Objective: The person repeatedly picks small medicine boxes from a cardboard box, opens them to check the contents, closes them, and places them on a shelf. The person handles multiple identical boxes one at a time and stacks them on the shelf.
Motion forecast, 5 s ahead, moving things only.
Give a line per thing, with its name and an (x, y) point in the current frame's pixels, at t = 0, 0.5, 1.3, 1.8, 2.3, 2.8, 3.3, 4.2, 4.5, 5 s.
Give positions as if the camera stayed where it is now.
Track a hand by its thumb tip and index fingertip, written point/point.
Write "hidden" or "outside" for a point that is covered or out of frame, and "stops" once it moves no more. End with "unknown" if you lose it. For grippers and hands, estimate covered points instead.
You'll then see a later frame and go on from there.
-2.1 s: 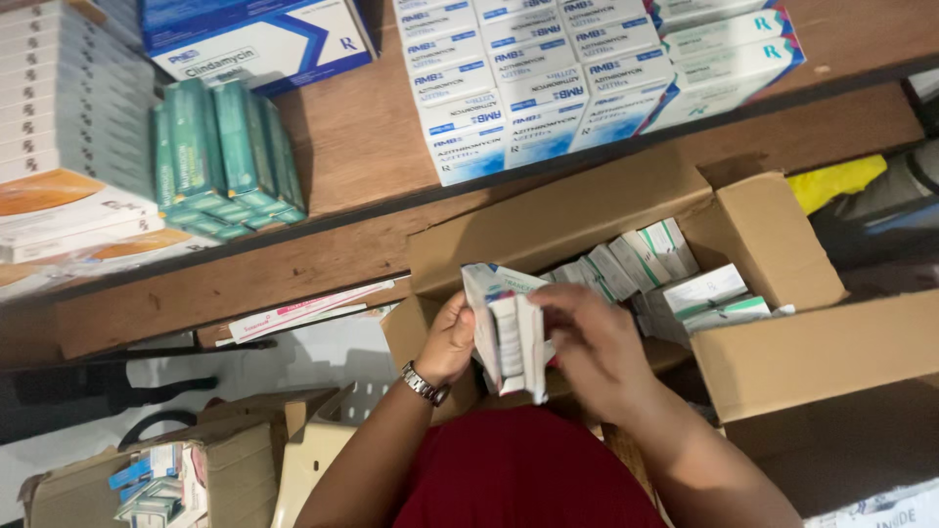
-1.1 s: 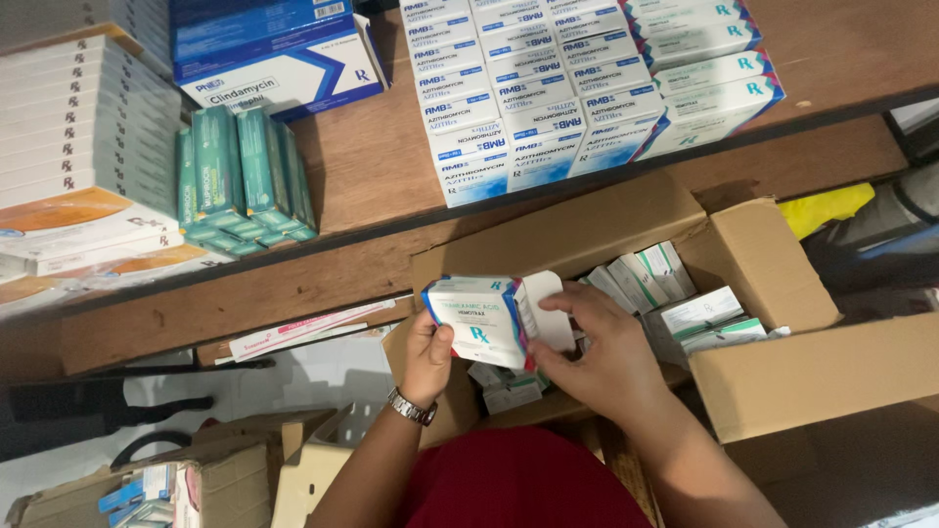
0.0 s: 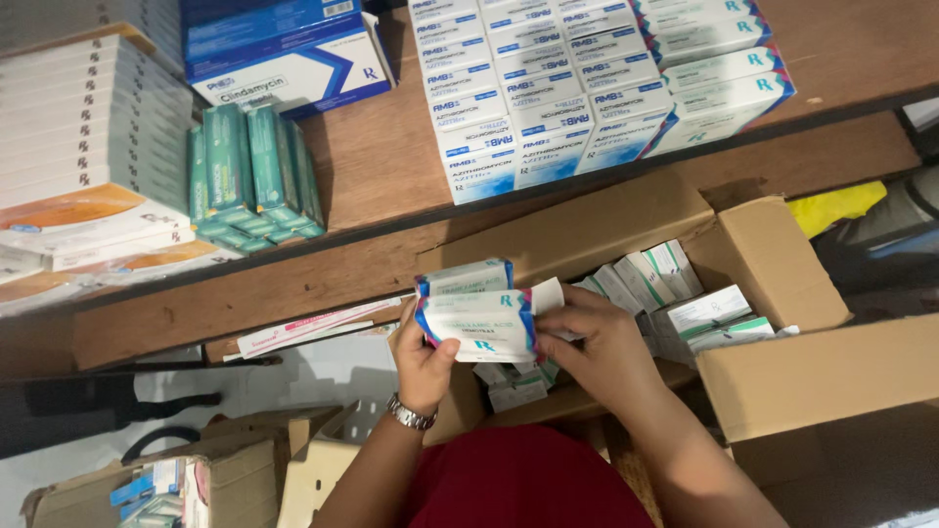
white Hemotrax tranexamic acid box: (478, 326) (479, 314) (488, 312) (491, 311) (498, 312) (493, 311) (500, 313) (518, 325) (518, 324) (518, 307)
white Hemotrax tranexamic acid box: (467, 277) (469, 271) (497, 321) (514, 352) (530, 356) (532, 352) (532, 356) (547, 369) (532, 356) (511, 338)
left hand: (452, 341)/(440, 299) (442, 334)/(451, 292) (447, 327)/(457, 299) (462, 334)/(469, 297) (462, 336)/(472, 302) (461, 338)/(468, 302) (468, 336)/(477, 305) (480, 335)/(496, 306) (484, 336)/(497, 308) (488, 323)/(499, 294)
right hand: (538, 338)/(534, 318) (574, 309)/(580, 305) (609, 289)/(617, 292) (550, 316)/(547, 295) (561, 305)/(562, 286) (563, 293)/(559, 271) (558, 293)/(558, 279) (572, 282)/(549, 266) (567, 294)/(551, 248) (551, 313)/(579, 235)

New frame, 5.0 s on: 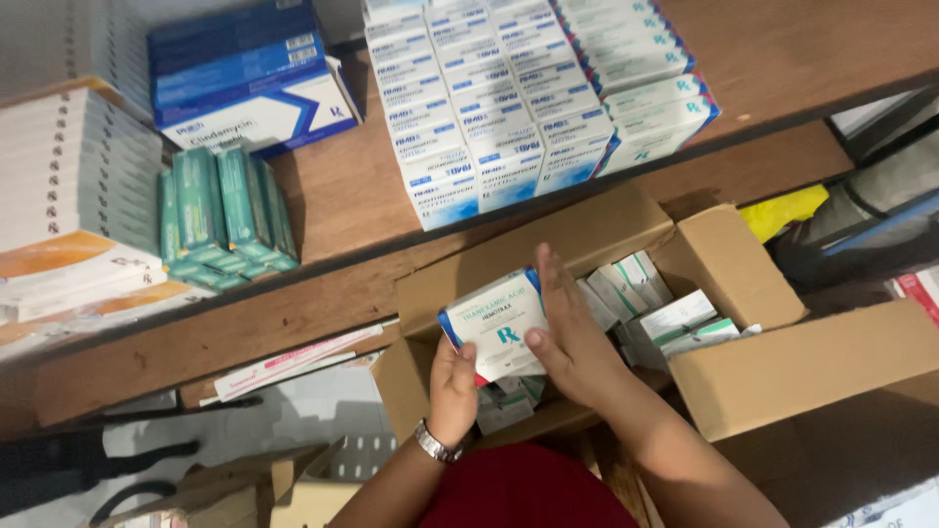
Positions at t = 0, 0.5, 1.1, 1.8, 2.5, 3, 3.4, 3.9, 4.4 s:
white Hemotrax tranexamic acid box: (496, 326) (653, 134) (626, 59) outside hidden hidden hidden hidden hidden
white Hemotrax tranexamic acid box: (494, 357) (476, 344) (440, 350) (502, 304) (527, 324) (534, 315) (558, 303) (562, 295) (551, 297)
left hand: (469, 344)/(478, 315) (439, 351)/(445, 341) (424, 327)/(410, 310) (481, 336)/(449, 296) (476, 348)/(470, 320) (477, 331)/(475, 311) (483, 307)/(499, 293) (487, 302)/(517, 302) (482, 302)/(508, 299)
right hand: (528, 329)/(548, 252) (703, 128)/(745, 64) outside (605, 223)/(604, 151) (556, 313)/(548, 290) (568, 302)/(566, 278) (594, 300)/(610, 247) (600, 305)/(619, 243) (585, 318)/(618, 261)

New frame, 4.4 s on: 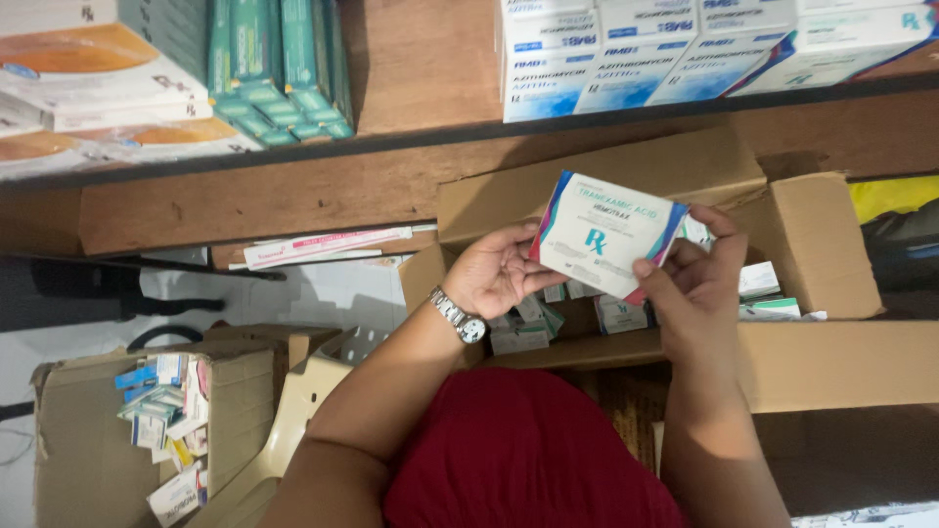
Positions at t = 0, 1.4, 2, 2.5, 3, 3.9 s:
white Hemotrax tranexamic acid box: (606, 235) (552, 264) (561, 263) (571, 266) (565, 261) (559, 265)
left hand: (529, 226)/(556, 228) (495, 238)/(513, 234) (499, 246)/(515, 233) (509, 260)/(519, 245) (506, 257)/(520, 244) (505, 266)/(506, 249)
right hand: (640, 265)/(694, 211) (612, 300)/(618, 239) (615, 276)/(628, 223) (638, 277)/(656, 204) (625, 266)/(660, 196) (648, 250)/(642, 191)

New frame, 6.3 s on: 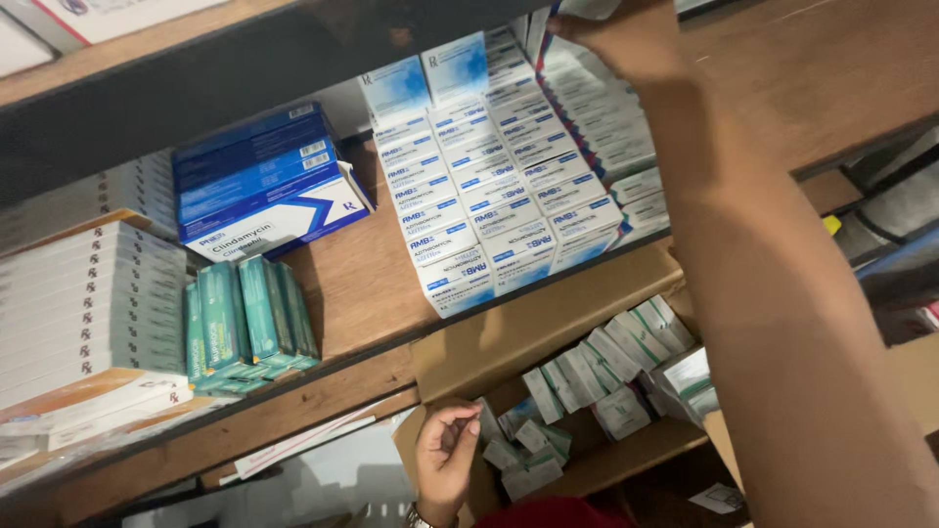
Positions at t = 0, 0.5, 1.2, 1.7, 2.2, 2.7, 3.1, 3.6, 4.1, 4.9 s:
white Hemotrax tranexamic acid box: hidden hidden hidden hidden hidden hidden hidden (551, 407) (520, 428) (495, 425)
white Hemotrax tranexamic acid box: hidden hidden hidden hidden hidden hidden hidden hidden (529, 385) (491, 376)
left hand: (475, 427)/(471, 414) (463, 431)/(459, 420) (479, 463)/(476, 432) outside/(419, 516) outside outside outside/(402, 524) (483, 460)/(469, 414) (506, 432)/(494, 373) (464, 424)/(438, 366)

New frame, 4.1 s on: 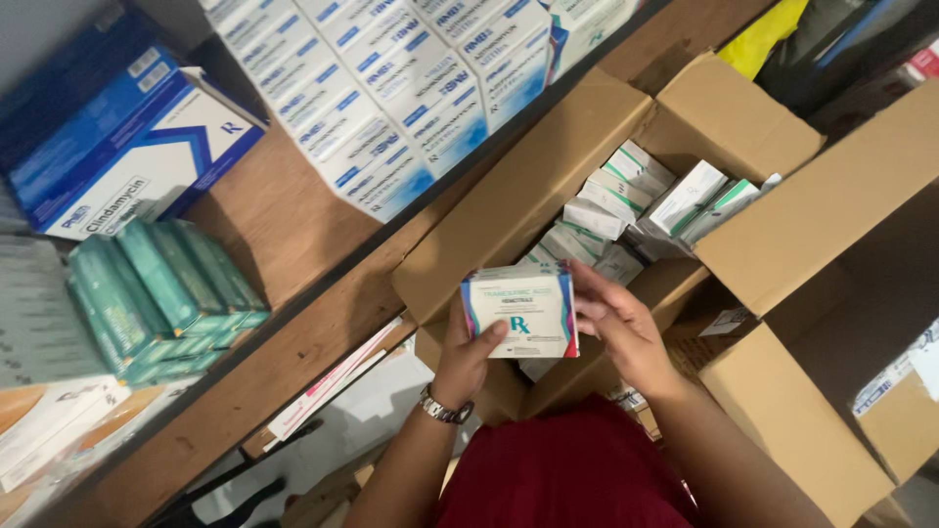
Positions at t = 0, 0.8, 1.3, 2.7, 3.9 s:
white Hemotrax tranexamic acid box: (519, 315) (492, 323) (501, 328) (516, 338) (536, 323)
white Hemotrax tranexamic acid box: (516, 273) (476, 275) (478, 280) (485, 286) hidden
left hand: (506, 323)/(480, 273) (462, 329)/(420, 283) (463, 336)/(421, 291) (475, 351)/(432, 300) (493, 335)/(454, 291)
right hand: (589, 314)/(578, 270) (565, 295)/(548, 258) (552, 321)/(546, 274) (567, 307)/(539, 257) (589, 288)/(547, 234)

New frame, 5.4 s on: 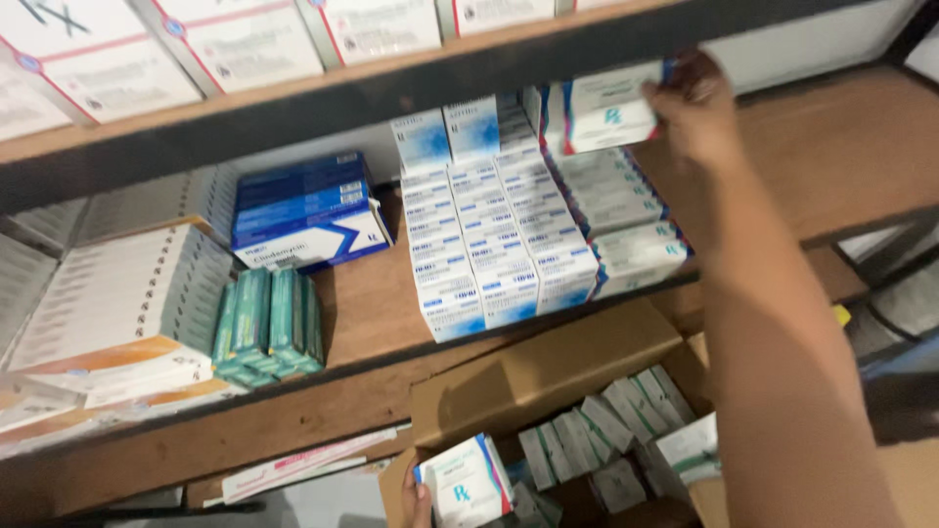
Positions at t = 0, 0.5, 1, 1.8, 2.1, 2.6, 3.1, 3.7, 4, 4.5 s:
white Hemotrax tranexamic acid box: (609, 109) (586, 117) (586, 117) hidden hidden hidden hidden hidden hidden hidden
white Hemotrax tranexamic acid box: (464, 484) (477, 479) (525, 416) (510, 463) (512, 495) (512, 479) (483, 450) (491, 443) (498, 445) (512, 452)
left hand: (425, 466)/(419, 435) (455, 488)/(430, 436) (493, 451)/(464, 414) (482, 484)/(439, 419) (478, 479)/(464, 415) (478, 468)/(456, 416) (465, 465)/(407, 426) (477, 478)/(424, 442) (480, 465)/(429, 419) (489, 473)/(449, 423)
right hand: (642, 93)/(659, 53) (629, 116)/(662, 57) (600, 390)/(586, 347) (593, 470)/(570, 410) (573, 499)/(545, 459) (562, 473)/(546, 428) (556, 481)/(556, 471) (543, 472)/(545, 446) (561, 469)/(560, 464) (567, 463)/(566, 451)

